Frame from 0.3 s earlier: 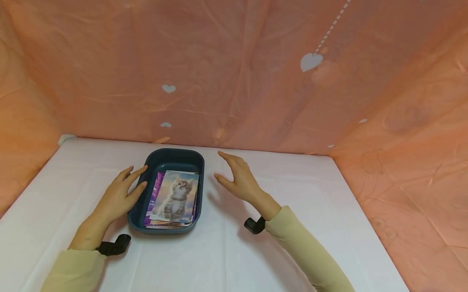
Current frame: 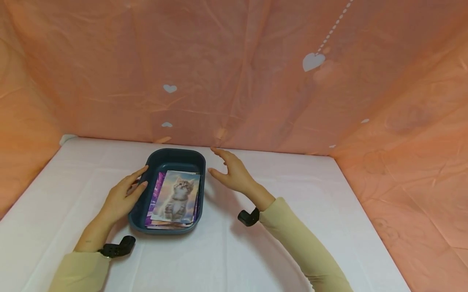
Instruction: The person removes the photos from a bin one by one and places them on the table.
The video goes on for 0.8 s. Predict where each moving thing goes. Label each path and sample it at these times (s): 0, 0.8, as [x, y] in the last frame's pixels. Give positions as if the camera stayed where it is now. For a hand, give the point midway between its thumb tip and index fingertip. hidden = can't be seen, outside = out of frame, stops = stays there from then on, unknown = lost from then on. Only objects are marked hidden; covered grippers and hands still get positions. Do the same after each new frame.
right hand: [207, 159] [182, 158]

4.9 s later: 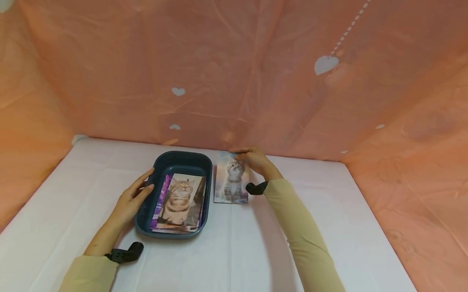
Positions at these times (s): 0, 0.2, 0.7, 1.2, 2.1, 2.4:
right hand: [230, 154] [229, 156] [227, 159] [230, 154] [195, 146] [182, 153]

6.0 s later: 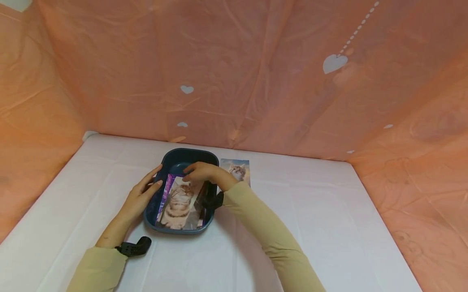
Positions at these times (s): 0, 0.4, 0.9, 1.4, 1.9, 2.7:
orange tabby cat photo: [181, 203] [182, 203] [180, 203] [180, 201] [179, 198] [195, 182]
right hand: [179, 176] [181, 174] [180, 175] [183, 174] [182, 176] [202, 158]

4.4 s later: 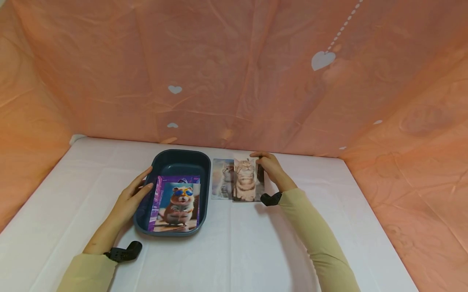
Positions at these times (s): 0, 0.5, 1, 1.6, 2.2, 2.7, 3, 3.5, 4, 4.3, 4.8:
orange tabby cat photo: [249, 179] [261, 180] stops
right hand: [251, 158] [261, 160] [263, 162] [269, 163] [248, 160] [222, 162] [209, 166] [188, 170] [177, 178] [173, 181] [173, 185]

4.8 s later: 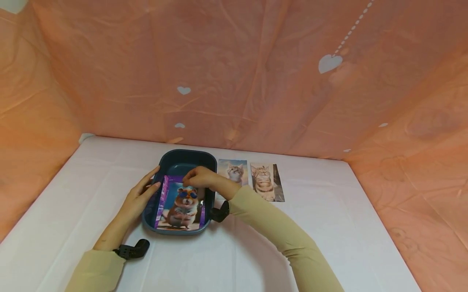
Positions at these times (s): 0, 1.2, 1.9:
hamster with sunglasses photo: [181, 207] [182, 198] [207, 191]
right hand: [179, 184] [182, 175] [202, 166]

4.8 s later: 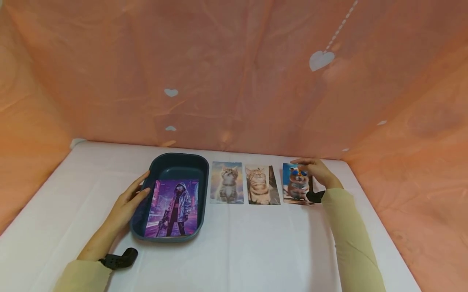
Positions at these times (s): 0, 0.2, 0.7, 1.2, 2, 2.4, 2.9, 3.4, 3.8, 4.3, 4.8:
right hand: [293, 165] [290, 168] [289, 166] [288, 160] [248, 161] [227, 163] [201, 159] [181, 162] [173, 172] [172, 177] [173, 181]

